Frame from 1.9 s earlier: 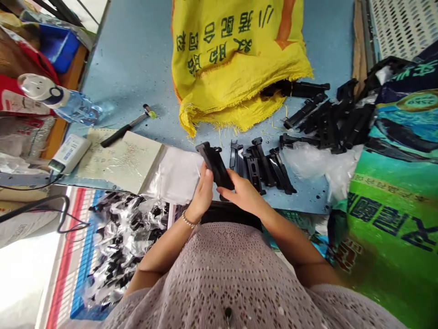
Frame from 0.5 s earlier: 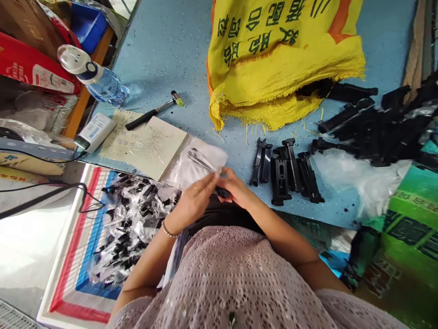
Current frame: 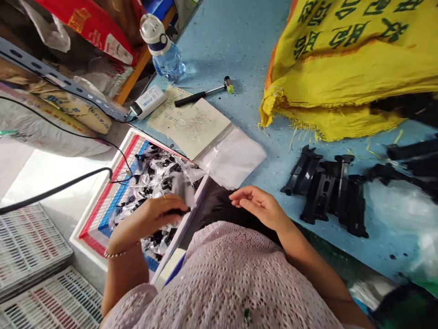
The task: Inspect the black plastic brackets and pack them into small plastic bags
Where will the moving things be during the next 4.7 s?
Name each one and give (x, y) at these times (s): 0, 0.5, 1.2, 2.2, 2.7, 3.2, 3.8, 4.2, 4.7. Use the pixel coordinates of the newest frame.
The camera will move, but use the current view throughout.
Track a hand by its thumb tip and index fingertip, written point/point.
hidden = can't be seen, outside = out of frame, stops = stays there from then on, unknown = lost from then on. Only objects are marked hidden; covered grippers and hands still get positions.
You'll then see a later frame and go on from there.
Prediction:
black plastic bracket: (301, 171) (303, 170) (264, 167) (214, 188) hidden hidden hidden hidden hidden
black plastic bracket: (319, 194) (319, 194) (319, 194) (319, 194) (324, 194) (289, 187) (263, 165) (250, 169) (186, 203)
small clear plastic bag: hidden hidden (238, 161) (223, 182) hidden hidden hidden hidden hidden
small clear plastic bag: hidden hidden hidden hidden hidden (242, 158) (239, 158) (241, 158) (195, 196)
left hand: (179, 209)/(186, 205) (170, 176)/(163, 182) (240, 166)/(236, 165) (209, 217)/(223, 208) (175, 166)/(167, 169) (244, 166)/(242, 169) (228, 163)/(241, 156) (240, 183)/(265, 171) (192, 204)/(198, 193)
right hand: (242, 203)/(235, 198) (290, 185)/(287, 185) (267, 176)/(258, 172) (248, 207)/(241, 197) (328, 192)/(320, 183) (313, 184)/(303, 174) (263, 178)/(258, 178) (257, 179)/(255, 170) (252, 186)/(245, 177)

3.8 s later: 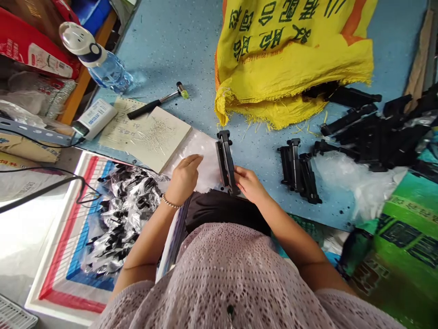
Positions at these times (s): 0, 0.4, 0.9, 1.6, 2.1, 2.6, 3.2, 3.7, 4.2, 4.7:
black plastic bracket: (227, 163) (217, 169) (158, 220) hidden hidden hidden hidden hidden hidden hidden
black plastic bracket: (294, 164) (294, 164) (294, 164) (285, 166) (220, 150) (229, 172) (166, 221) hidden hidden hidden
black plastic bracket: (309, 178) (309, 178) (309, 178) (309, 178) (309, 178) (309, 178) (309, 178) (266, 160) (251, 186) (222, 150)
small clear plastic bag: (203, 161) (204, 160) (164, 210) hidden hidden hidden hidden hidden hidden hidden
small clear plastic bag: hidden hidden hidden (207, 158) (208, 158) (210, 158) (164, 220) hidden hidden hidden
left hand: (194, 168)/(205, 158) (209, 184)/(226, 169) (162, 220)/(168, 206) (216, 177)/(215, 178) (207, 164)/(204, 164) (203, 173)/(211, 152) (165, 212)/(170, 203) (185, 207)/(182, 206) (214, 164)/(213, 168) (203, 165)/(206, 165)
right hand: (227, 175)/(224, 175) (223, 177)/(222, 168) (221, 184)/(213, 178) (291, 149)/(280, 152) (229, 167)/(220, 167) (233, 180)/(229, 185) (236, 200)/(221, 186) (277, 181)/(266, 177) (264, 187)/(257, 180) (222, 166)/(218, 168)

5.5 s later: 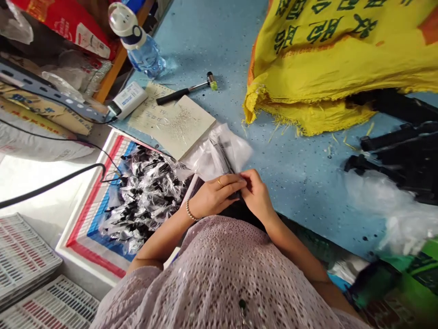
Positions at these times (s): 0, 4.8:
left hand: (235, 199)/(249, 183) outside
right hand: (235, 183)/(236, 176) outside

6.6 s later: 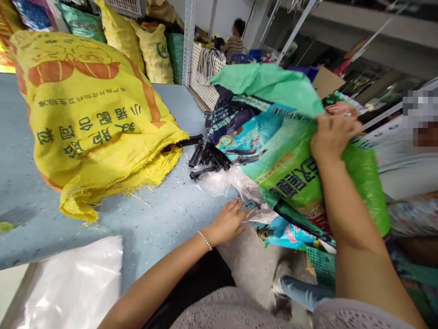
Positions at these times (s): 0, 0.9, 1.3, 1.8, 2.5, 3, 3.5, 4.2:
yellow woven sack: (96, 114) (104, 117) (106, 111) (107, 106) (99, 107) (116, 132) stops
green and blue printed sack: (294, 146) (290, 149) (258, 149) stops
black plastic bracket: hidden hidden hidden hidden hidden (145, 184) (135, 265) (158, 229)
black plastic bracket: hidden hidden hidden hidden (120, 205) (110, 221) (97, 221) (101, 210)
left hand: (244, 227)/(251, 209) (165, 183)/(168, 171) (129, 174)/(131, 168) (118, 135)/(111, 132) (122, 175)/(112, 174) (127, 198)/(129, 199) unknown
right hand: (323, 120)/(319, 112) (230, 170)/(224, 165) (175, 163)/(168, 164) (140, 119)/(141, 112) (137, 175)/(131, 167) (153, 189)/(147, 184) (137, 232)/(145, 234) (108, 205)/(123, 200)

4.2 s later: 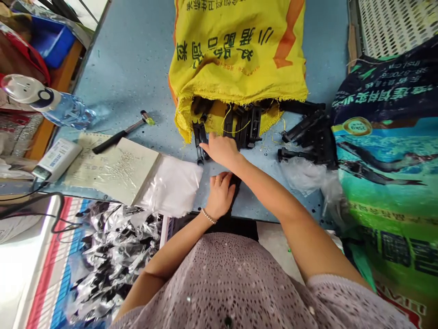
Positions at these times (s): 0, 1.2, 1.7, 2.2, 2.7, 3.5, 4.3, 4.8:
black plastic bracket: (201, 143) (221, 179) (244, 196) stops
black plastic bracket: (241, 126) (243, 127) (239, 151) (211, 178) (205, 172) (231, 194) stops
black plastic bracket: (254, 125) (254, 125) (254, 125) (254, 125) (254, 125) (213, 172) (197, 181) (214, 183)
black plastic bracket: (229, 122) (229, 122) (229, 122) (229, 122) (229, 122) (229, 122) (229, 122) (236, 129)
left hand: (234, 184)/(231, 174) (218, 176)/(213, 167) (224, 170)/(220, 157) (206, 165)/(222, 172) (201, 159)/(209, 157) (221, 171)/(221, 159) (201, 175)/(196, 160) (218, 179)/(208, 160)
right hand: (203, 141)/(212, 142) (230, 153)/(235, 157) (241, 157)/(243, 175) (222, 159)/(224, 165) (211, 194)/(217, 197) (233, 172)/(231, 166) (218, 163)/(220, 169) (240, 136)/(238, 139)

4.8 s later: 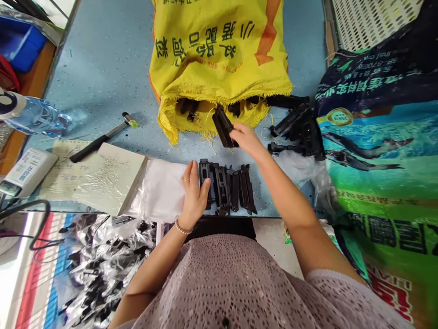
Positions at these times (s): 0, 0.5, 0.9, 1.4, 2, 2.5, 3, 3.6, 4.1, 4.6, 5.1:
black plastic bracket: (247, 189) (247, 189) (247, 189) (247, 189) (247, 189) (247, 189) (247, 189) (247, 189) (247, 189) (253, 184) (265, 175)
black plastic bracket: (234, 189) (234, 189) (234, 189) (234, 189) (234, 189) (234, 189) (234, 189) (234, 189) (234, 189) (246, 185) hidden
black plastic bracket: (205, 183) (212, 195) (212, 195) (212, 195) (212, 195) (212, 195) (212, 195) (212, 195) (212, 195) (212, 195) hidden
black plastic bracket: (224, 126) (201, 177) (203, 179) (222, 133) (216, 150) (200, 183) (224, 162) (196, 162) (189, 180) (206, 182) (209, 171)
left hand: (209, 178)/(198, 160) (208, 171)/(208, 164) (211, 176)/(204, 159) (217, 188)/(210, 174) (213, 192)/(222, 163) (190, 133)/(208, 131) unknown
right hand: (229, 133)/(227, 136) (212, 152)/(215, 158) (210, 161)/(212, 166) (239, 132)/(234, 139) (227, 131)/(229, 153) (200, 215)/(210, 206) (224, 123)/(227, 143) (204, 182)/(209, 199) (216, 159)/(219, 171) (249, 171)/(240, 157) (224, 183)/(218, 174)

